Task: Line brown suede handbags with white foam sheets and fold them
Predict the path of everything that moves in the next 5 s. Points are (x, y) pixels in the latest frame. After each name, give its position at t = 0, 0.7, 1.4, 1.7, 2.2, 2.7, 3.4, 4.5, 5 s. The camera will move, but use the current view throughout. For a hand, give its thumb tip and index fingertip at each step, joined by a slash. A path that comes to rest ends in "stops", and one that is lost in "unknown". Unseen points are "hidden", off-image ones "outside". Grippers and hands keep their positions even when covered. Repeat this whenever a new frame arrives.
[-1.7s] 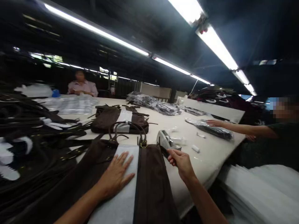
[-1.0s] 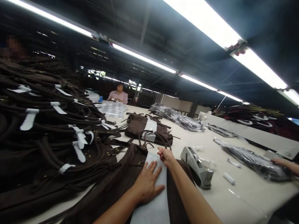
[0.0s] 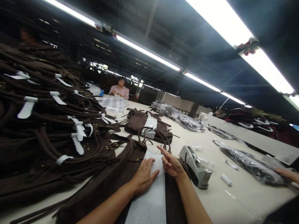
strip of clear tape: (156, 151) (154, 157) (154, 154) (155, 155) (154, 154) (152, 155) hidden hidden hidden
left hand: (159, 171)/(155, 160) (155, 161)/(155, 168) (155, 158)/(154, 164) (154, 158)/(155, 164) (155, 158)/(154, 165) (153, 161)/(153, 166) (150, 162)/(152, 166) (160, 182)/(162, 165) (158, 175)/(161, 165)
right hand: (162, 153)/(158, 147) (160, 156)/(152, 155) (158, 153)/(154, 150) (160, 150)/(161, 154) (153, 151)/(157, 152) (154, 152)/(156, 151) (156, 167)/(150, 159) (211, 162)/(209, 165) unknown

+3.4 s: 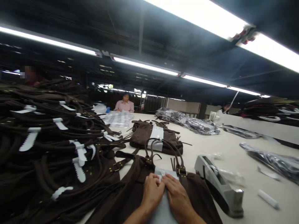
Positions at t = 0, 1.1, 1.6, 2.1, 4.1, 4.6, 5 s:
strip of clear tape: hidden (230, 173) hidden hidden (169, 175) hidden hidden
left hand: (160, 182)/(162, 188) (176, 211)/(175, 186) (172, 201)/(173, 184) (181, 218)/(174, 185) (178, 213)/(176, 184) (179, 220)/(175, 192) (179, 222)/(176, 194)
right hand: (169, 189)/(160, 179) (238, 175)/(237, 180) unknown

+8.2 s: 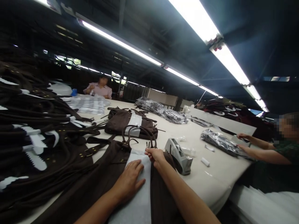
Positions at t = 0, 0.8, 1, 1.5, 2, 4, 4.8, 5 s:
brown suede handbag with white foam band: (133, 192) (133, 192) (133, 192) (133, 192) (133, 192) (119, 166) (116, 169) (124, 171)
left hand: (142, 180)/(144, 169) (142, 181)/(144, 169) (142, 181)/(144, 168) (140, 182)/(141, 166) (141, 182)/(138, 166) (38, 213)/outside outside/(60, 215) (46, 222)/(67, 204)

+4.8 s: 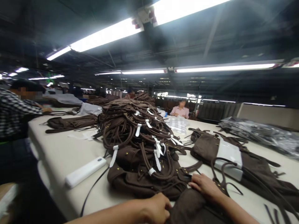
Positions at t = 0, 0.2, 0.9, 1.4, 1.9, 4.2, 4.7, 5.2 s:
brown suede handbag with white foam band: (215, 213) outside outside outside outside outside outside outside
left hand: (168, 220)/(174, 220) (169, 219)/(177, 214) unknown
right hand: (189, 183)/(193, 187) (188, 181)/(194, 185) (188, 171)/(195, 184) (177, 199)/(179, 178) (172, 217)/(174, 193) outside unknown

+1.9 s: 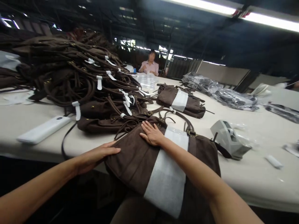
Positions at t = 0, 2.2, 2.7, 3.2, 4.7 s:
brown suede handbag with white foam band: (167, 168) (164, 162) (168, 167) (172, 170) (222, 128)
right hand: (137, 134)/(139, 125) (207, 150)/(214, 147) (211, 156)/(202, 149) (224, 190)/(208, 189) outside

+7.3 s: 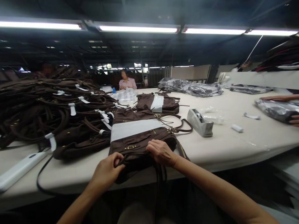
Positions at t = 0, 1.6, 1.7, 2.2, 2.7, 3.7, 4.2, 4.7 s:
brown suede handbag with white foam band: (138, 134) (137, 134) (136, 134) (131, 137) (131, 139) (132, 133) (133, 134) (135, 129)
left hand: (124, 166)/(123, 162) (112, 176)/(124, 170) (110, 181)/(123, 175) (112, 184)/(122, 183) (119, 191)/(122, 188) (117, 173)/(123, 164) (114, 179)/(123, 172) (131, 153)/(128, 156)
right hand: (148, 151)/(148, 153) (149, 157)/(142, 155) (156, 153)/(152, 149) (161, 143)/(161, 151) (163, 154)/(166, 164) (164, 151)/(167, 156) (137, 150)/(139, 134) (142, 151)/(144, 139)

